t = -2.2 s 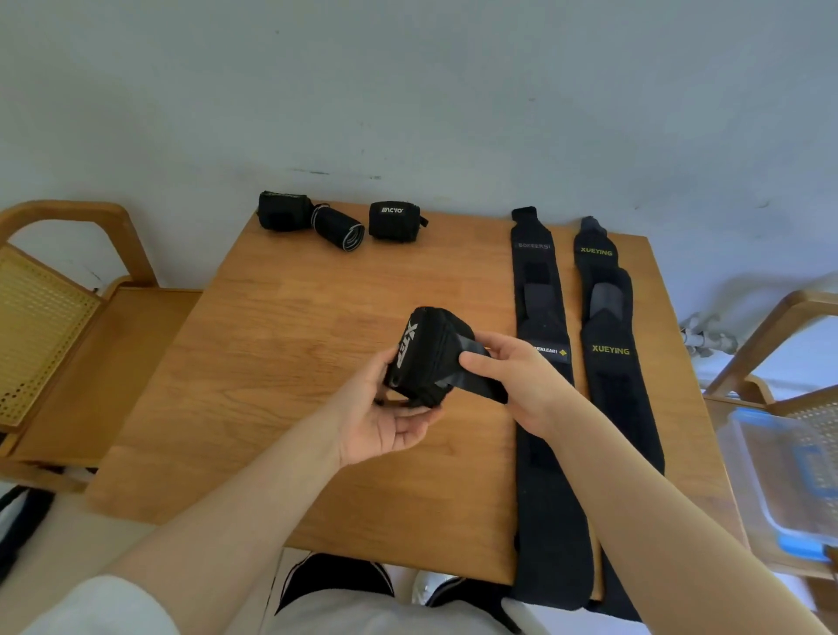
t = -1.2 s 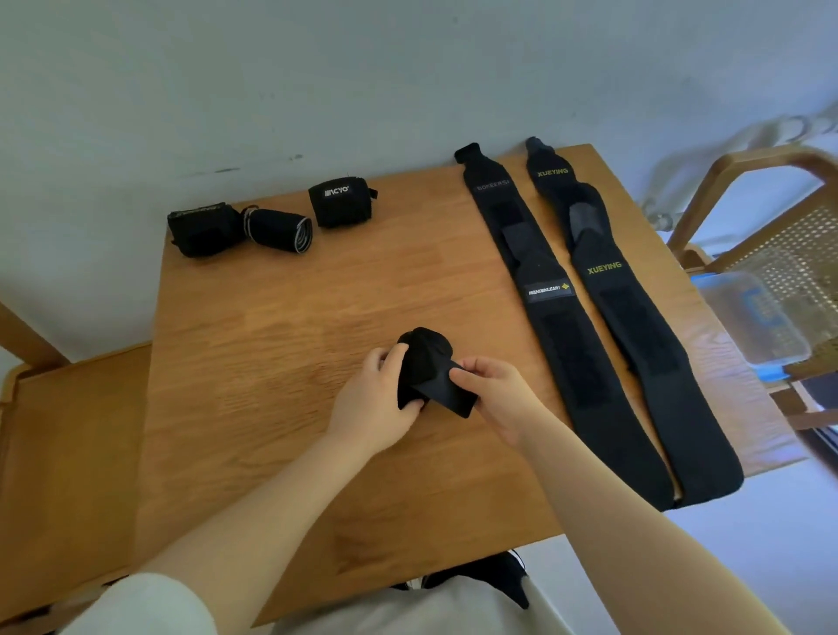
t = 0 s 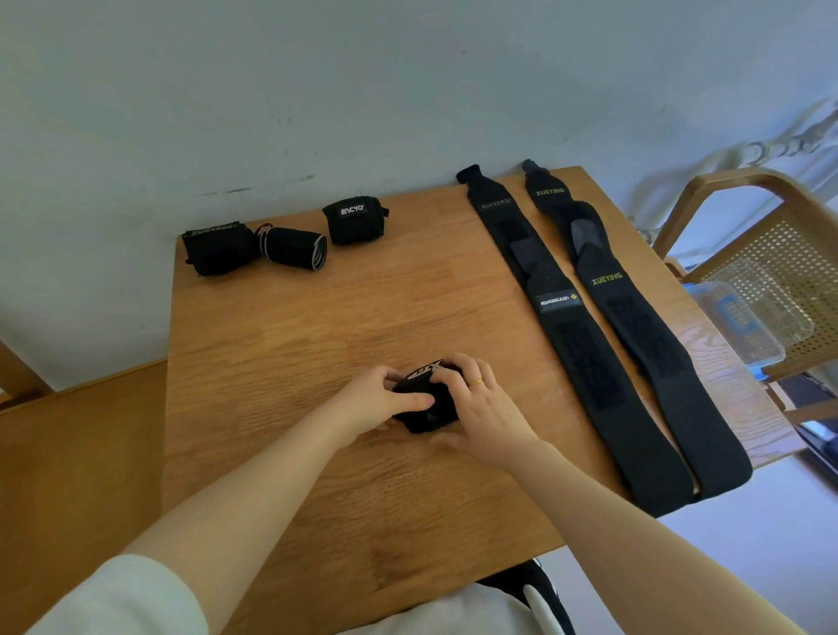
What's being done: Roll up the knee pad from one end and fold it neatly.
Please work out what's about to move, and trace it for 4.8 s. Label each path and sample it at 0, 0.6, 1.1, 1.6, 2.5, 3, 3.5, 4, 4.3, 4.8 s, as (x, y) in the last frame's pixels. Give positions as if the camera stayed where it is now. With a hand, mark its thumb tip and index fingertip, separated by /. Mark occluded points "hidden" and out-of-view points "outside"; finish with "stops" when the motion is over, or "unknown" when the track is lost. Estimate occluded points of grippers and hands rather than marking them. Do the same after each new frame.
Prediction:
black knee wrap with white XTEP logo: (428, 397) (457, 369) (444, 279) (427, 205) (410, 204) stops
black BOKEERSI knee wrap: (574, 334) (574, 334) (574, 334) (574, 334) (567, 331) (577, 319) (545, 336) (548, 342) (542, 345) (582, 352)
left hand: (433, 395)/(412, 374) (434, 370)/(450, 324) (449, 293)/(423, 258) (406, 205)/(408, 172) (552, 337)/(556, 300) (588, 273)/(550, 276) (547, 326)/(514, 296) (554, 337)/(516, 318) (587, 402)/(564, 402) (587, 422)/(581, 413)
right hand: (432, 439)/(433, 376) (456, 366)/(461, 333) (460, 270)/(466, 281) (432, 206)/(438, 217) (586, 318)/(590, 301) (593, 305)/(574, 274) (562, 346)/(535, 307) (568, 368)/(554, 330) (548, 356)/(546, 310) (650, 448)/(637, 440)

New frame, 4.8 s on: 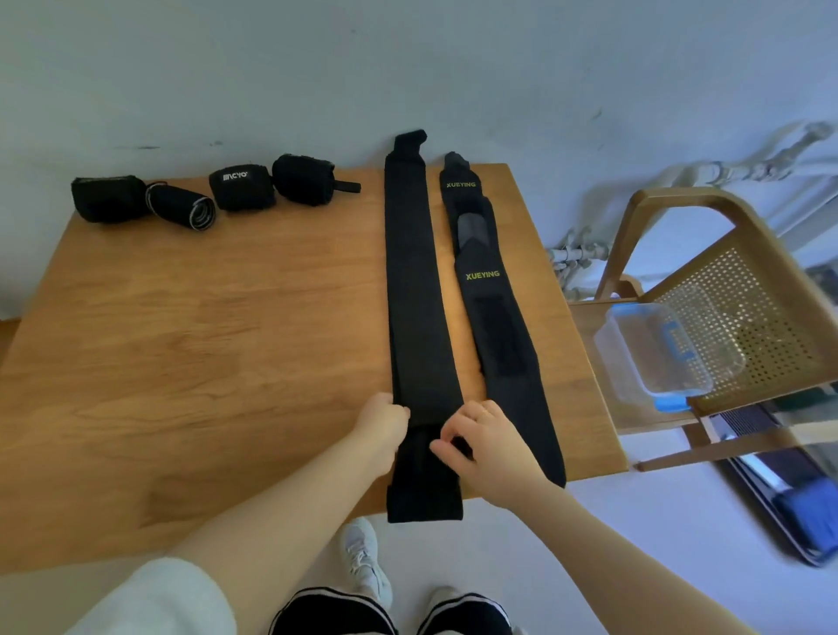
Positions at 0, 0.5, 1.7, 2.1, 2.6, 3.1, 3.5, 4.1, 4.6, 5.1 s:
black BOKEERSI knee wrap: (422, 340) (434, 352) (440, 359) (437, 356) (436, 344) (434, 334) stops
left hand: (407, 408)/(412, 401) (420, 445)/(441, 413) (457, 533)/(462, 496) (451, 511)/(452, 488) (418, 539)/(438, 500) (438, 483)/(450, 439) (447, 474)/(450, 429) (451, 473)/(449, 438) (447, 476)/(447, 437) (453, 469)/(452, 431)
right hand: (429, 436)/(434, 430) (459, 525)/(448, 488) (471, 514)/(476, 509) (471, 510)/(466, 499) (470, 476)/(486, 464) (467, 483)/(464, 466) (465, 479)/(467, 463) (467, 444)/(468, 430) (488, 431)/(490, 430) (461, 404)/(452, 409)

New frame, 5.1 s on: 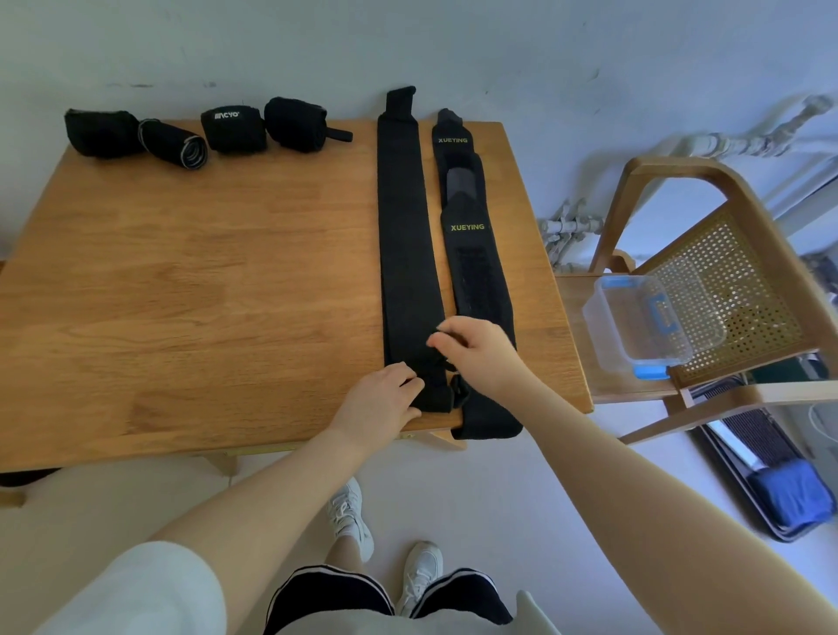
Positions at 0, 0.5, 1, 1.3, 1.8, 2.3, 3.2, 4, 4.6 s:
black BOKEERSI knee wrap: (410, 262) (408, 258) (409, 261) (411, 263) (411, 265) (408, 256) (403, 238) (400, 225) (406, 211)
left hand: (424, 398)/(427, 366) (417, 405)/(421, 374) (410, 421)/(414, 388) (426, 389)/(424, 359) (421, 388)/(421, 361) (423, 370)/(423, 355) (420, 352)/(418, 324) (410, 308)/(414, 285) (407, 268)/(408, 259)
right hand: (433, 331)/(424, 338) (414, 364)/(414, 359) (431, 399)/(424, 364) (426, 396)/(421, 366) (431, 388)/(429, 357) (437, 383)/(425, 361) (411, 345)/(420, 328) (417, 287)/(423, 285) (409, 278)/(410, 263)

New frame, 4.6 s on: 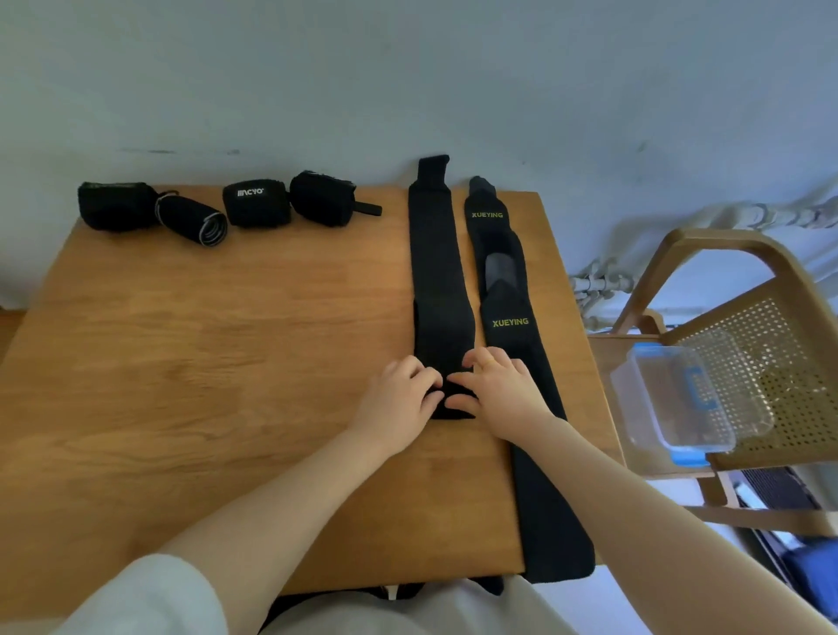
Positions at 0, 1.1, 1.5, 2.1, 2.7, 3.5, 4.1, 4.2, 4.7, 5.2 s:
black BOKEERSI knee wrap: (443, 314) (446, 287) (444, 280) (427, 296) (426, 326) (430, 310) (425, 299) (425, 299) (395, 257) (351, 278)
left hand: (444, 385)/(443, 368) (432, 329)/(440, 308) (448, 334)/(439, 299) (436, 338)/(396, 304) (420, 389)/(418, 343) (421, 359)/(422, 310) (423, 330)/(412, 293) (425, 332)/(415, 287) (391, 253)/(375, 173) (348, 305)/(312, 220)
right hand: (444, 392)/(443, 366) (445, 339)/(444, 317) (441, 316)/(447, 308) (445, 320)/(439, 312) (430, 374)/(429, 343) (434, 315)/(452, 306) (439, 344)/(434, 294) (432, 343)/(433, 294) (394, 194)/(400, 214) (257, 217)/(334, 206)

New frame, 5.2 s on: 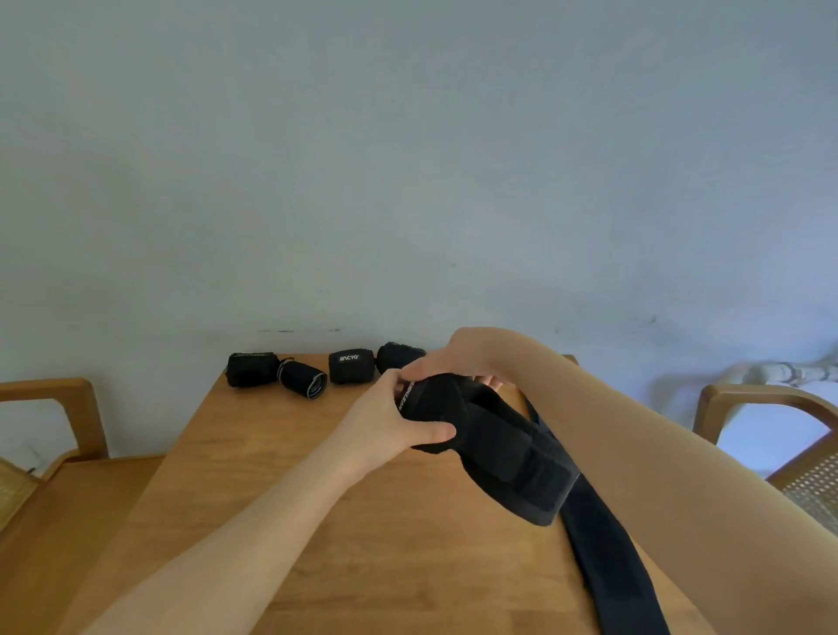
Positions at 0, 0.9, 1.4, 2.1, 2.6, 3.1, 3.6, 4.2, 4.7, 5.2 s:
black BOKEERSI knee wrap: (452, 412) (403, 559) (404, 560) (386, 553) (373, 549) (358, 549) (354, 543) (353, 546) (352, 531) (378, 507)
left hand: (455, 429)/(426, 373) (390, 559)/(356, 546) (387, 558)/(383, 505) (368, 553)/(366, 502) (354, 548)/(359, 502) (346, 544)/(352, 492) (356, 550)/(328, 510) (340, 541)/(315, 505) (347, 527)/(322, 499) (364, 499)/(382, 485)
right hand: (398, 371)/(434, 365) (426, 557)/(438, 533) (422, 562)/(436, 556) (404, 554)/(414, 548) (398, 552)/(418, 534) (365, 548)/(378, 527) (351, 548)/(361, 520) (488, 540)/(475, 545) (353, 537)/(368, 525) (363, 501)/(372, 479)

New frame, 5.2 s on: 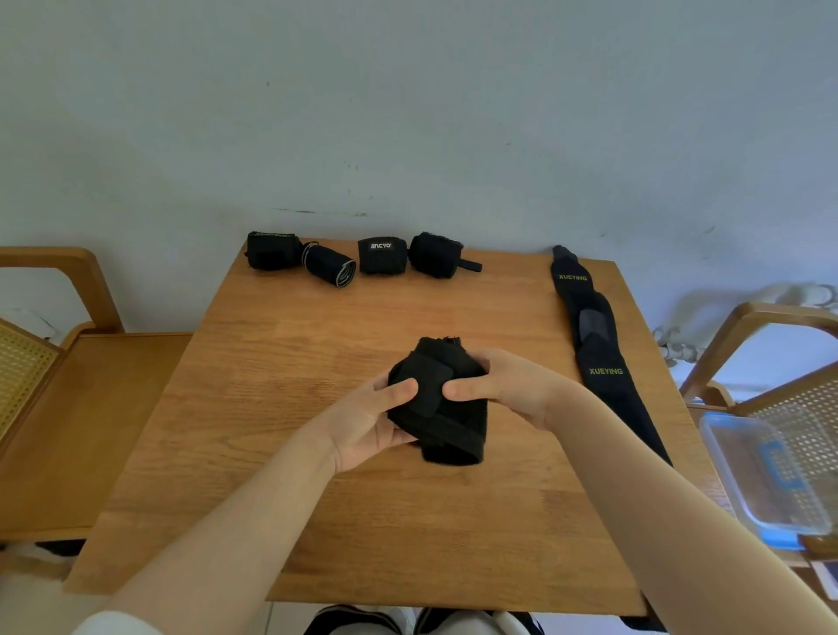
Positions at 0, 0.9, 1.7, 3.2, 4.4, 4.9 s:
black BOKEERSI knee wrap: (439, 397) (431, 409) (414, 424) (462, 441) (439, 408) (435, 406)
left hand: (430, 389)/(437, 376) (424, 397)/(414, 385) (408, 408)/(396, 403) (467, 432)/(459, 404) (453, 440)/(426, 375) (422, 427)/(423, 372)
right hand: (432, 391)/(425, 369) (455, 422)/(449, 364) (410, 456)/(437, 398) (478, 442)/(463, 379) (455, 411)/(448, 389) (455, 413)/(454, 387)

